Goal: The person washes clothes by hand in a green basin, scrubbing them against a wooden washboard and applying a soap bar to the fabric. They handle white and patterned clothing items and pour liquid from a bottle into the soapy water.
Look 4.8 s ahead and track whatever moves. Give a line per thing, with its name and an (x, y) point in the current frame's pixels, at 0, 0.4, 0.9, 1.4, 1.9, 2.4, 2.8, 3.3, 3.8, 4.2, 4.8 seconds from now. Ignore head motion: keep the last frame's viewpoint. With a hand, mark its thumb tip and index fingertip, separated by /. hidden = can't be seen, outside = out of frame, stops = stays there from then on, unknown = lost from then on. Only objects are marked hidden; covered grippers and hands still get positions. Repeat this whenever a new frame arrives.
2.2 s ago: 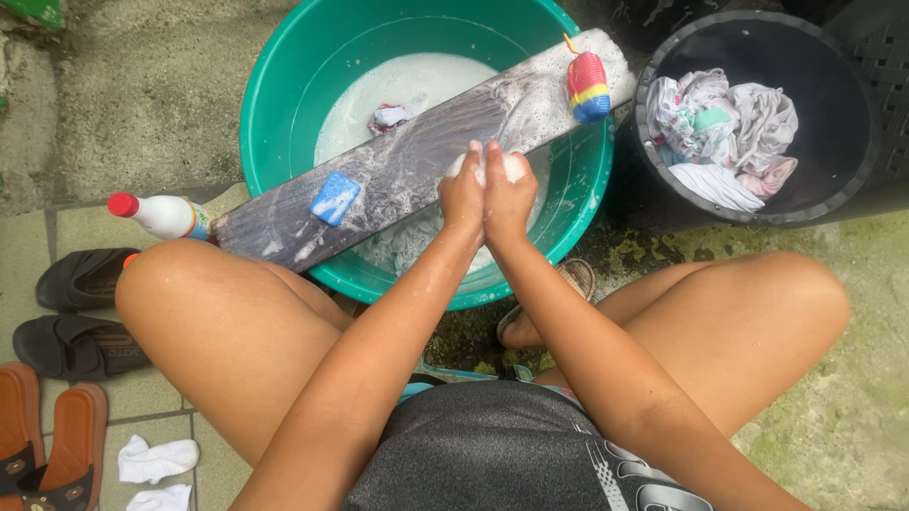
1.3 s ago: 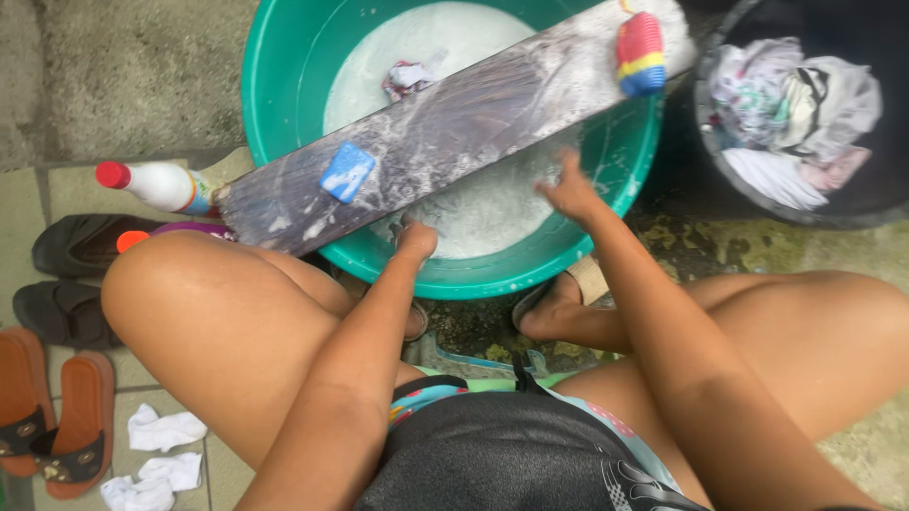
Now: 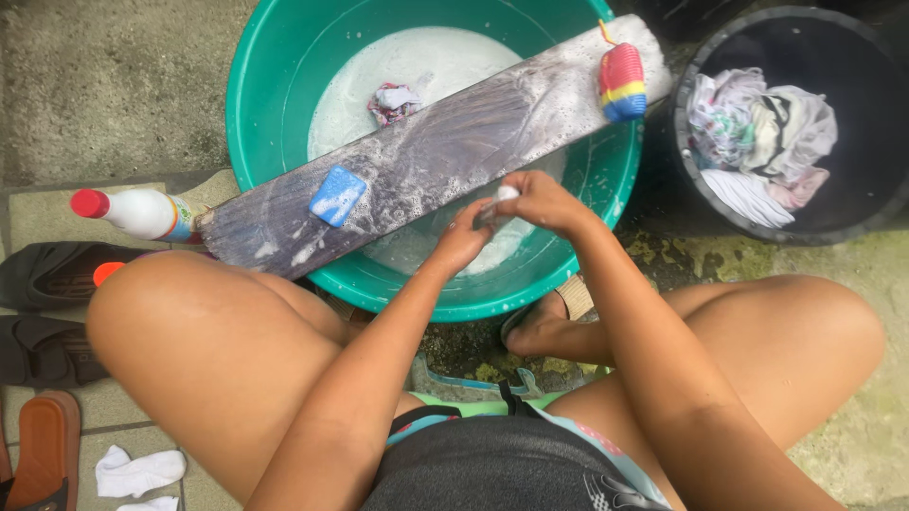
white patterned underwear: (497, 204) (517, 191) (516, 209) (520, 218) (529, 167) (536, 185) (525, 201) (517, 200) (507, 202) (534, 178) (508, 144)
red, yellow and blue scrubber: (622, 82) (622, 82) (622, 82) (622, 82) (622, 82) (622, 82) (622, 82) (622, 82) (622, 82) (622, 82) (420, 187)
left hand: (492, 228)/(490, 199) (510, 208)/(520, 195) (509, 154)/(503, 148) (534, 165)/(526, 173) (446, 164)/(463, 167) (528, 152)/(571, 163) (473, 148)/(544, 156) (437, 121)/(522, 142) (485, 166)/(509, 193) (456, 130)/(519, 148) (408, 172)/(437, 169)
right hand: (497, 214)/(499, 207) (534, 188)/(518, 158) (555, 176)/(550, 193) (539, 152)/(527, 174) (629, 95)/(591, 127) (513, 180)/(487, 178) (520, 169)/(492, 174) (561, 233)/(581, 205) (467, 185)/(480, 207) (638, 104)/(610, 117) (466, 154)/(466, 128)

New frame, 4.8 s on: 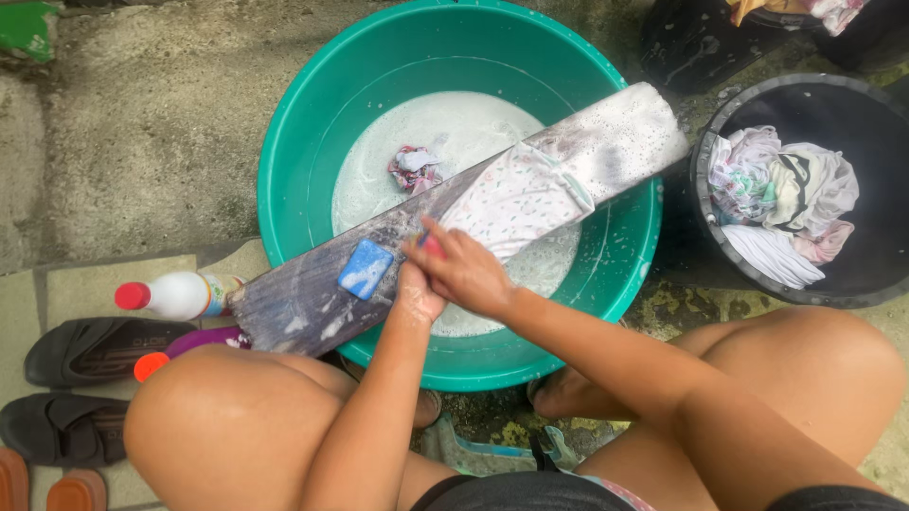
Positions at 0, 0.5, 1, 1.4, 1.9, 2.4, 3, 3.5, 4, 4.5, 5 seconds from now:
white patterned underwear: (514, 202) (487, 216) (496, 217) (508, 242) (527, 260) (506, 218) (518, 211) (519, 214) (564, 215) (515, 163) (497, 218)
red, yellow and blue scrubber: (432, 247) (534, 136) (573, 199) (592, 231) (605, 234) (505, 200) (454, 253) (594, 243) (610, 282) (611, 188) (499, 210)
left hand: (419, 233)/(447, 228) (421, 239)/(452, 233) (426, 242)/(452, 245) (509, 265)/(519, 250) (556, 305)/(534, 260) (438, 253)/(445, 246) (438, 249)/(440, 249) (439, 214)/(488, 201) (560, 172)/(552, 157) (456, 104)/(516, 102) (447, 249)/(470, 244)
right hand: (475, 215)/(474, 191) (494, 169)/(497, 163) (558, 192)/(600, 150) (574, 239)/(599, 209) (593, 232)/(594, 205) (501, 211)/(479, 180) (478, 232)/(473, 192) (595, 230)/(584, 226) (620, 258)/(589, 252) (611, 173)/(597, 144) (485, 215)/(499, 181)

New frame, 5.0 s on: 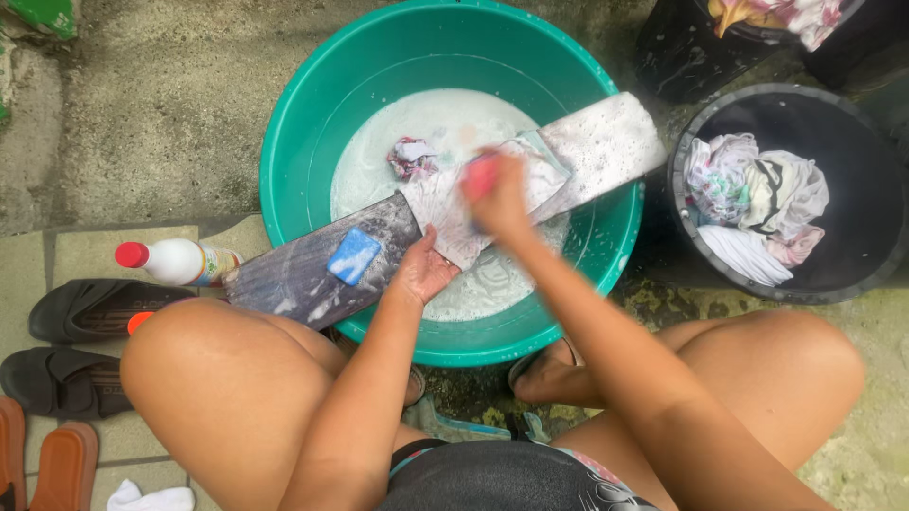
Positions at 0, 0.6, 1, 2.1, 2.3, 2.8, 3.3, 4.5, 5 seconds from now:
white patterned underwear: (483, 196) (473, 197) (477, 190) (505, 200) (498, 193) (568, 188) (545, 237) (481, 208) (512, 222)
red, yellow and blue scrubber: (481, 185) (497, 134) (543, 134) (467, 220) (584, 161) (599, 257) (648, 156) (550, 153) (601, 178)
left hand: (433, 223)/(456, 221) (428, 225)/(453, 226) (432, 215)/(444, 214) (434, 224)/(465, 223) (437, 204)/(471, 207) (512, 178)/(550, 156) (466, 238)/(506, 239) (404, 234)/(442, 229) (458, 231)/(480, 227)
right hand: (467, 188)/(482, 155) (483, 150)/(481, 123) (538, 115)/(552, 96) (462, 218)/(457, 197) (576, 150)/(606, 122) (601, 226)/(571, 211) (648, 127)/(640, 124) (539, 150)/(553, 122) (579, 181)/(591, 148)

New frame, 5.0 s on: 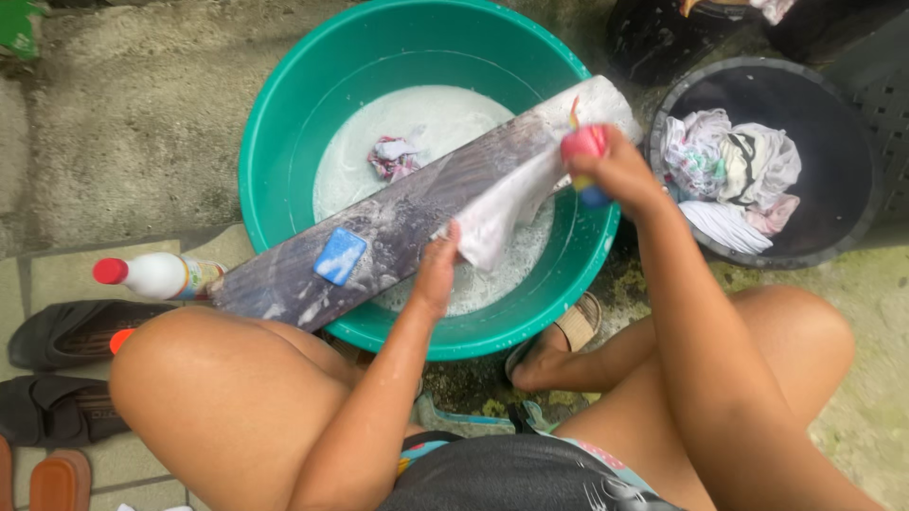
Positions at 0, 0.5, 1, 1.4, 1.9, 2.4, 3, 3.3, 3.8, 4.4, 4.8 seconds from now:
white patterned underwear: (504, 210) (471, 192) (487, 176) (497, 168) (494, 180) (492, 164) (478, 177) (471, 180) (487, 179) (512, 228) (499, 250)
red, yellow and blue scrubber: (588, 163) (482, 158) (430, 211) (414, 169) (326, 230) (436, 195) (464, 147) (525, 141) (593, 125) stops
left hand: (453, 222)/(473, 217) (417, 233)/(424, 237) (415, 235)/(419, 236) (442, 256)/(426, 250) (450, 250)/(442, 247) (427, 231)/(419, 239) (421, 232)/(411, 241) (422, 236)/(409, 242) (422, 220)/(416, 224) (481, 190)/(494, 200) (487, 212)/(499, 224)
right hand: (567, 167)/(576, 136) (459, 185)/(455, 174) (445, 196)/(449, 184) (411, 187)/(393, 158) (340, 257)/(315, 233) (459, 224)/(431, 206) (459, 167)/(459, 142) (516, 142)/(527, 125) (558, 141)/(580, 100) (475, 197)/(476, 210) (522, 187)/(523, 212)

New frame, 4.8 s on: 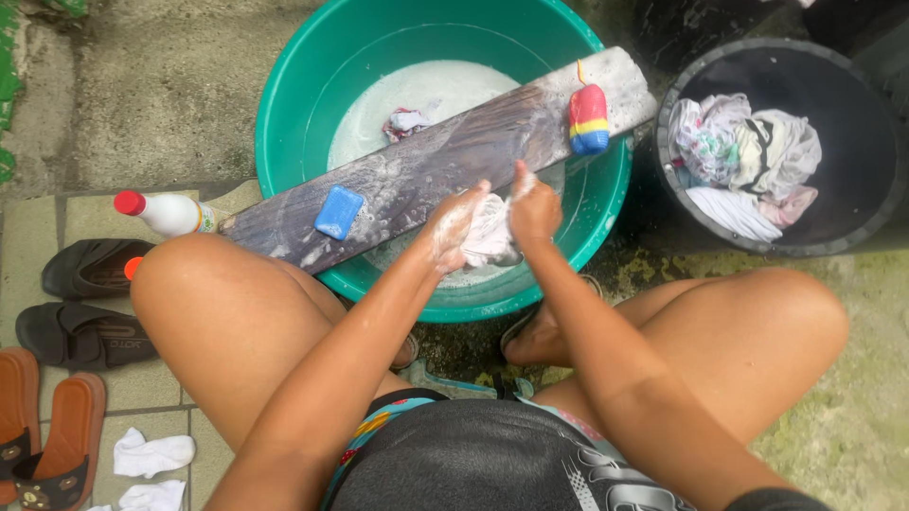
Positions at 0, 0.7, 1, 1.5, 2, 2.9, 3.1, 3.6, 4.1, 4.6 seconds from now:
white patterned underwear: (489, 230) (443, 273) (450, 273) (449, 218) (468, 230) (490, 188) (487, 172) (475, 196) (461, 148) (449, 217)
left hand: (479, 191)/(491, 204) (442, 245)/(439, 250) (435, 253)/(426, 261) (432, 161)/(449, 173) (468, 170)/(469, 203) (526, 187)/(517, 196) (441, 125)/(476, 136) (479, 161)/(501, 178) (417, 90)/(477, 103) (458, 160)/(481, 183)
right hand: (515, 170)/(516, 196) (527, 205)/(537, 193) (481, 249)/(475, 246) (474, 203)/(490, 215) (487, 191)/(508, 207) (479, 166)/(495, 167) (510, 183)/(514, 160) (477, 161)/(483, 180) (492, 172)/(495, 157) (453, 171)/(454, 180)

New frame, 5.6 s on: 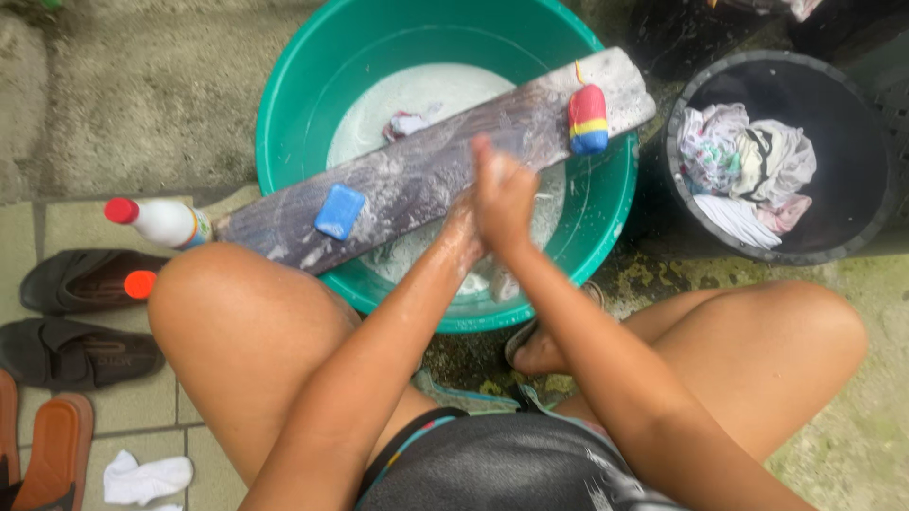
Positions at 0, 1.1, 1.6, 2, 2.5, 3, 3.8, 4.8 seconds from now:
white patterned underwear: (497, 227) (458, 216) (496, 205) (480, 213) (479, 172) (502, 198) (512, 200) (481, 163)
red, yellow and blue scrubber: (588, 119) (588, 119) (588, 119) (588, 119) (588, 119) (588, 119) (588, 119) (543, 63)
left hand: (471, 167)/(512, 168) (471, 163)/(502, 172) (500, 157)/(503, 180) (478, 155)/(499, 178) (520, 179)/(517, 198) (473, 148)/(502, 159) (509, 191)/(535, 181) (405, 181)/(430, 185)
right hand: (479, 163)/(484, 192) (470, 158)/(474, 176) (549, 117)/(543, 141) (461, 147)/(462, 171) (475, 139)/(479, 149) (476, 144)/(478, 163) (538, 178)/(529, 190) (509, 99)/(512, 76)

